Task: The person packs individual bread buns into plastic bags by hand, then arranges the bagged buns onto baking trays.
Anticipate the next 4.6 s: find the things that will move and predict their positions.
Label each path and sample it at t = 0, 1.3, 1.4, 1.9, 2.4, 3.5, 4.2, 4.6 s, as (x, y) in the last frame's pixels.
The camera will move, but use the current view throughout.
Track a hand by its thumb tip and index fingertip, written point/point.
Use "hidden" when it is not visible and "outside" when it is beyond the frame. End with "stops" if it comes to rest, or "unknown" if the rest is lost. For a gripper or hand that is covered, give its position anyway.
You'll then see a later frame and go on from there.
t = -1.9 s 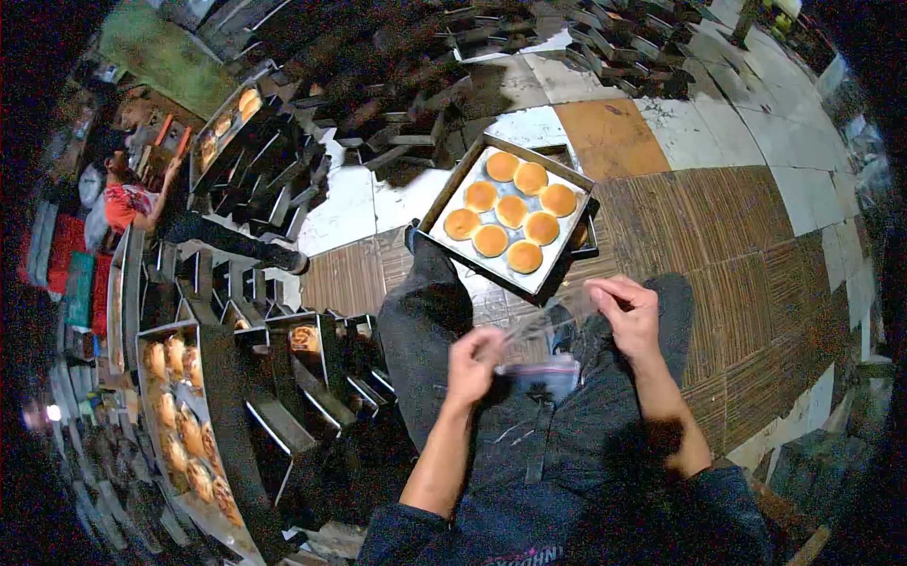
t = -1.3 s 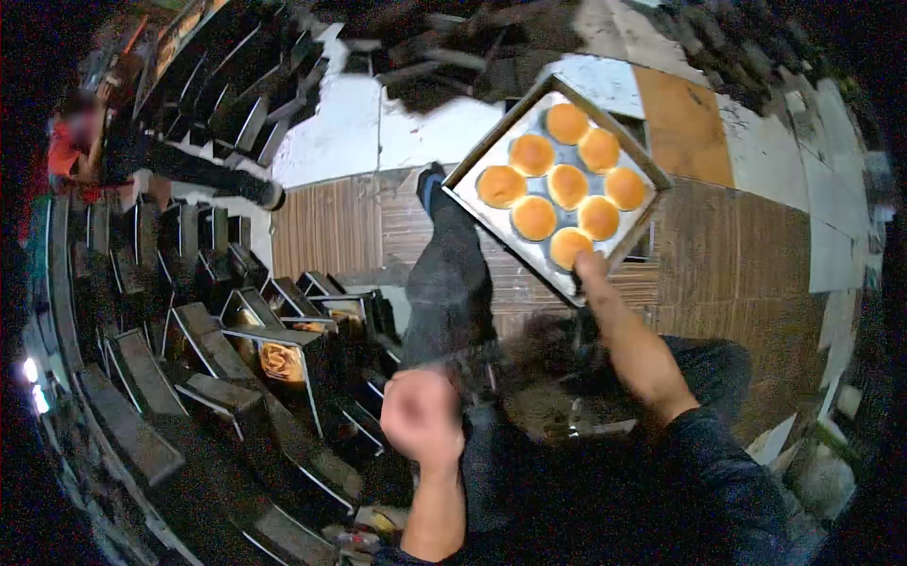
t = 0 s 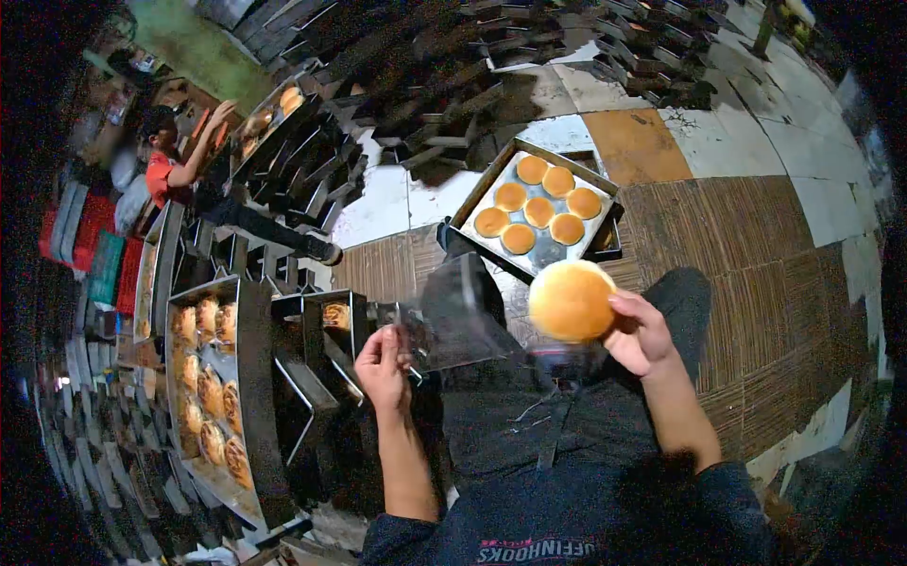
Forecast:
round golden bun: (572, 300) (453, 347) (443, 334) (481, 286) (494, 345) (469, 353) (543, 267) (546, 257)
clear plastic bag: (461, 330) (434, 337) (431, 328) (481, 294) (492, 341) (471, 354) (543, 267) (546, 257)
left hand: (389, 329)/(395, 328) (378, 391)/(398, 279) (387, 361)/(405, 265) (430, 290)/(461, 263) (464, 340)/(489, 329) (430, 378)/(432, 385) (399, 339)/(404, 339) (541, 339)/(534, 318)
right hand: (616, 299)/(585, 282) (512, 390)/(480, 380) (498, 385)/(461, 365) (477, 392)/(485, 378) (499, 338)/(502, 327) (506, 334)/(512, 354) (535, 260)/(554, 254) (565, 298)/(565, 305)

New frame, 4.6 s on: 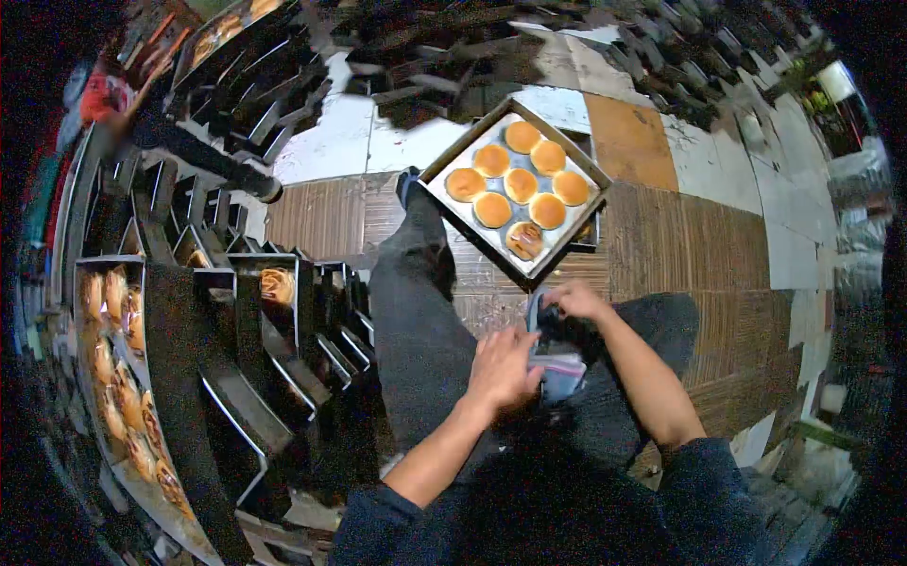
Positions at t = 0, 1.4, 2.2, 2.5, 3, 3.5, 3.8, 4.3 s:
round golden bun: (492, 209) (498, 215) (527, 309) (487, 296) (447, 291) (491, 378) (460, 382) (437, 307)
clear plastic bag: hidden (501, 377) (467, 282) (463, 278) (440, 293) (474, 366) (456, 372) (438, 304)
left hand: (539, 358)/(534, 334) (398, 286)/(394, 289) (467, 311)/(463, 270) (523, 388)/(530, 323) (439, 343)/(475, 301) (456, 398)/(481, 359) (417, 430)/(407, 429) (388, 329)/(386, 331)
right hand: (550, 298)/(546, 304) (501, 204)/(497, 205) (570, 374)/(564, 336) (544, 431)/(535, 411) (524, 510)/(527, 497) (549, 418)/(554, 409) (550, 401)/(554, 398) (453, 287)/(464, 297)

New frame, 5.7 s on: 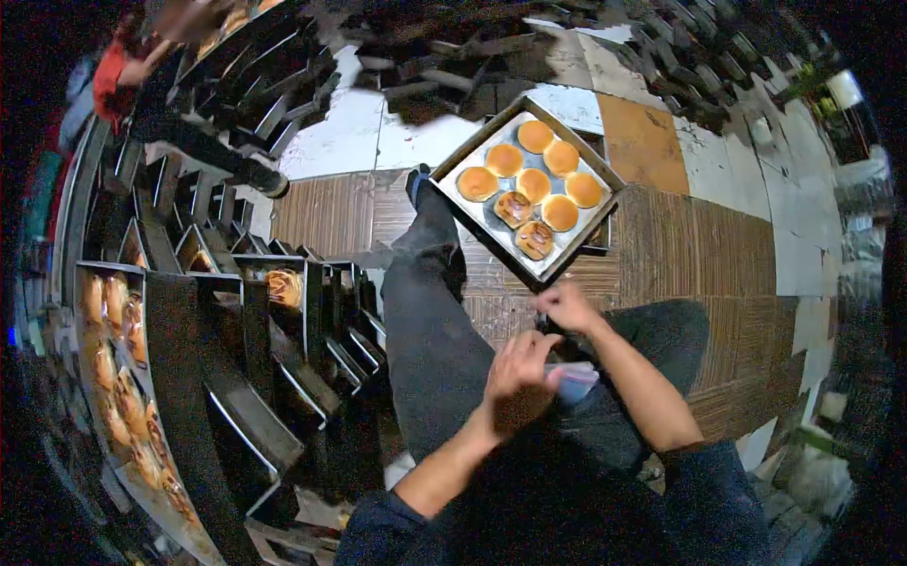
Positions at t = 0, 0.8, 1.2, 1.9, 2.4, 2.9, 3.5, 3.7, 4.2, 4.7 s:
round golden bun: (560, 212) (560, 212) (561, 217) (579, 236) (555, 382) (528, 398) (459, 356) (447, 347) (524, 426) (464, 344)
clear plastic bag: hidden (511, 306) (496, 306) (470, 263) (478, 303) (485, 353) (446, 346) (438, 335) (513, 407) (463, 339)
left hand: (549, 365)/(544, 348) (461, 292)/(465, 293) (421, 266)/(419, 282) (432, 264)/(435, 273) (470, 379)/(508, 314) (536, 498)/(550, 373) (403, 379)/(472, 322) (402, 383)/(469, 328) (472, 449)/(463, 436) (431, 366)/(427, 362)
right hand: (540, 303)/(540, 304) (605, 316)/(600, 306) (574, 211)/(577, 221) (623, 222)/(590, 211) (583, 442)/(587, 415) (576, 485)/(560, 478) (593, 550)/(596, 541) (582, 450)/(588, 430) (602, 424)/(602, 414) (489, 343)/(499, 339)

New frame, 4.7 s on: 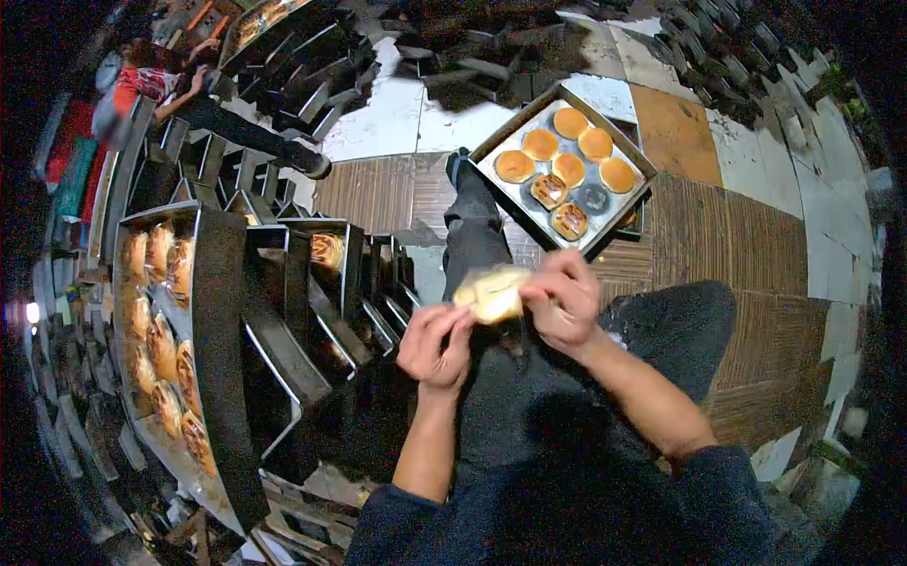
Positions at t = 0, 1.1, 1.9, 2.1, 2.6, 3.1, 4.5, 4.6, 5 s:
round golden bun: (495, 294) (585, 218) (597, 200) stops
round golden bun: (568, 168) (568, 168) (568, 168) (568, 168) (566, 168) (595, 173) (473, 256) (486, 263) (450, 256)
clear plastic bag: (495, 294) (585, 219) (597, 200) stops
clear plastic bag: hidden hidden (588, 303) (544, 280) (543, 336) (534, 281) (464, 256) (466, 266) (444, 257)
left hand: (461, 308)/(458, 304) (436, 286)/(438, 291) (591, 321)/(584, 308) (533, 257)/(532, 257) (459, 227)/(452, 238) (451, 211)/(454, 219) (443, 307)/(511, 255) (445, 307)/(509, 255) (431, 282)/(483, 246)
right hand: (517, 285)/(526, 282) (590, 204)/(601, 209) (676, 300)/(678, 295) (656, 268)/(655, 266) (560, 152)/(571, 155) (622, 149)/(602, 147) (568, 436)/(550, 419) (573, 440)/(558, 426) (599, 415)/(601, 402)

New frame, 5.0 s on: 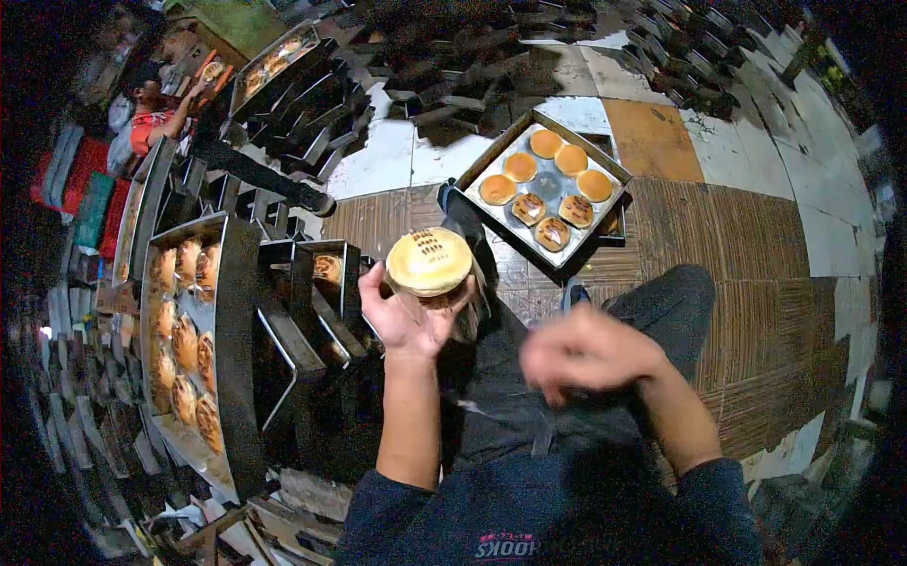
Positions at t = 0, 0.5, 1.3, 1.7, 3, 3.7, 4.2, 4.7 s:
round golden bun: (428, 262) (502, 336) (473, 310) (462, 333) (551, 186) stops
round golden bun: (594, 185) (594, 185) (594, 185) (594, 185) (594, 185) (593, 183) (592, 169) (495, 279)
clear plastic bag: (432, 272) (505, 332) (478, 315) (464, 338) (551, 186) stops
clear plastic bag: hidden hidden hidden hidden (564, 295) (491, 247) (474, 220) (450, 225)
left hand: (391, 260)/(433, 234) (436, 306)/(440, 302) (410, 315)/(413, 318) (408, 309)/(413, 314) (554, 310)/(543, 299) (431, 237)/(430, 241) (429, 219)/(433, 228) (419, 267)/(475, 226)
right hand: (541, 364)/(542, 352) (532, 285)/(528, 279) (499, 274)/(505, 296) (478, 309)/(470, 279) (595, 276)/(595, 269) (594, 179)/(592, 184) (612, 164)/(600, 159) (542, 324)/(507, 288)

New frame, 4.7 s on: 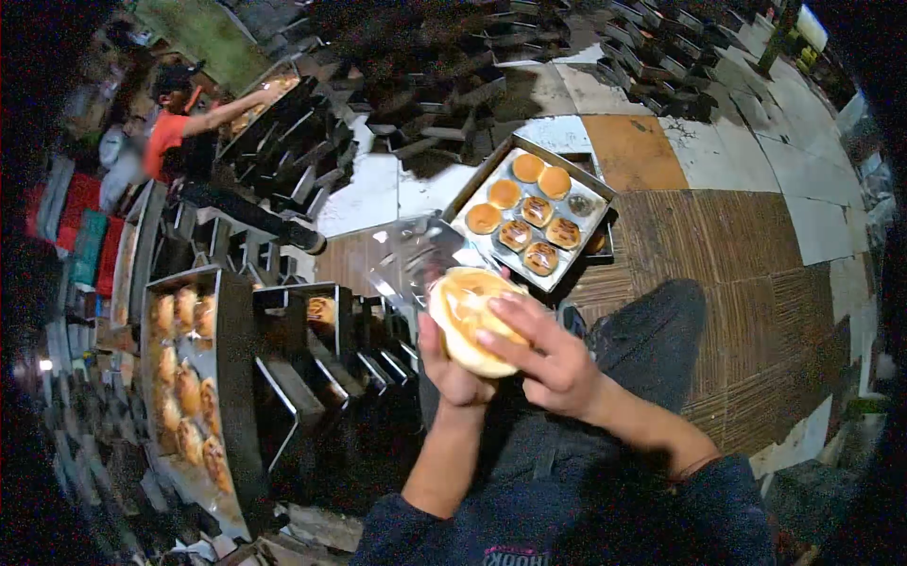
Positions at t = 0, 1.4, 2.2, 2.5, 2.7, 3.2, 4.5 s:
round golden bun: (479, 320) (406, 304) (445, 312) (466, 319) (460, 322) (462, 368) (580, 201)
clear plastic bag: (432, 272) (413, 313) (450, 314) (473, 322) (465, 325) (464, 371) (580, 201)
left hand: (406, 315)/(457, 270) (370, 311)/(409, 282) (393, 330)/(390, 326) (412, 310)/(409, 312) (389, 323)/(397, 330) (413, 347)/(413, 357) (505, 300)/(508, 299)
right hand: (527, 360)/(490, 331) (518, 409)/(516, 397) (478, 301)/(480, 295) (450, 289)/(457, 290) (478, 272)/(488, 294) (472, 364)/(462, 322) (596, 268)/(592, 262)

